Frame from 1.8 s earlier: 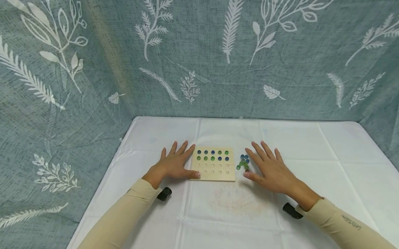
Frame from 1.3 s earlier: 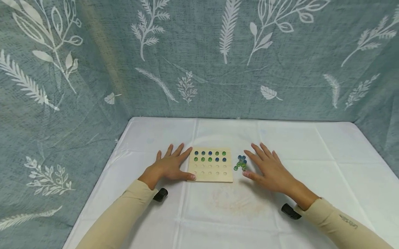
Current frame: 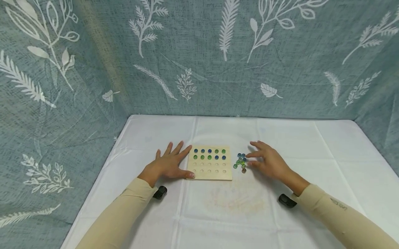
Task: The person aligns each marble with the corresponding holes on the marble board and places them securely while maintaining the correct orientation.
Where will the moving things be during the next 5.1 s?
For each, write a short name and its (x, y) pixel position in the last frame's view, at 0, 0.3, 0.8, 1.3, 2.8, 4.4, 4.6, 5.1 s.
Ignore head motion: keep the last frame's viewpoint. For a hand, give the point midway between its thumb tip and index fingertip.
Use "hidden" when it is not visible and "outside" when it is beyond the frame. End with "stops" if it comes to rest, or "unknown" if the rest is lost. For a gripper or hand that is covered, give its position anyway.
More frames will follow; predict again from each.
amber glass marble: (244, 170) (244, 170) (244, 170) (243, 170) (235, 167) (224, 165) (223, 164) (218, 164)
right hand: (238, 160) (238, 162) (235, 168) (234, 172) (226, 168) (215, 165) (214, 165) (209, 165)

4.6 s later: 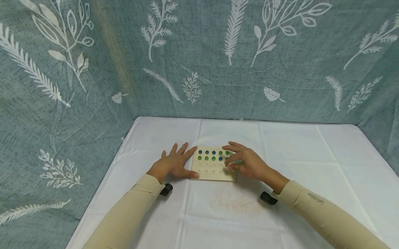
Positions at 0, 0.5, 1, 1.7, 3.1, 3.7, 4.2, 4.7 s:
amber glass marble: (227, 165) (222, 165) (219, 166) (214, 164) stops
right hand: (218, 165) (213, 166) (210, 166) (206, 164) stops

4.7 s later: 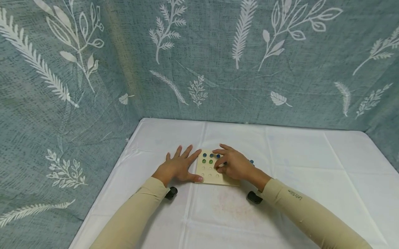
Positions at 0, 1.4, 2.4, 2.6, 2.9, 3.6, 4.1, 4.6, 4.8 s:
right hand: (208, 169) (237, 165) (242, 172) (241, 173) (241, 173) (239, 170) (239, 169) (237, 169) (236, 168)

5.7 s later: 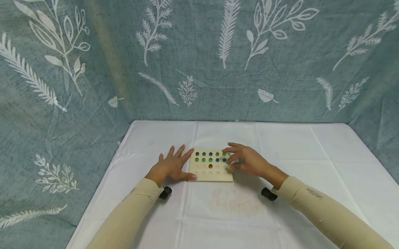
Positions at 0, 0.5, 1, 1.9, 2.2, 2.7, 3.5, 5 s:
green glass marble: (229, 165) (225, 165) (220, 165) (210, 168) (207, 169) (203, 172) stops
right hand: (220, 164) (216, 165) (210, 165) (201, 168) (198, 169) (195, 172) (192, 173) unknown

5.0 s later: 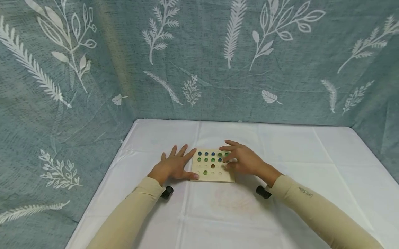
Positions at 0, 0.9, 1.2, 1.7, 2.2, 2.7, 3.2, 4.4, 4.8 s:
green glass marble: hidden (244, 166) (243, 165) (242, 165) (242, 164) (238, 166) (233, 168) (221, 173) (221, 173)

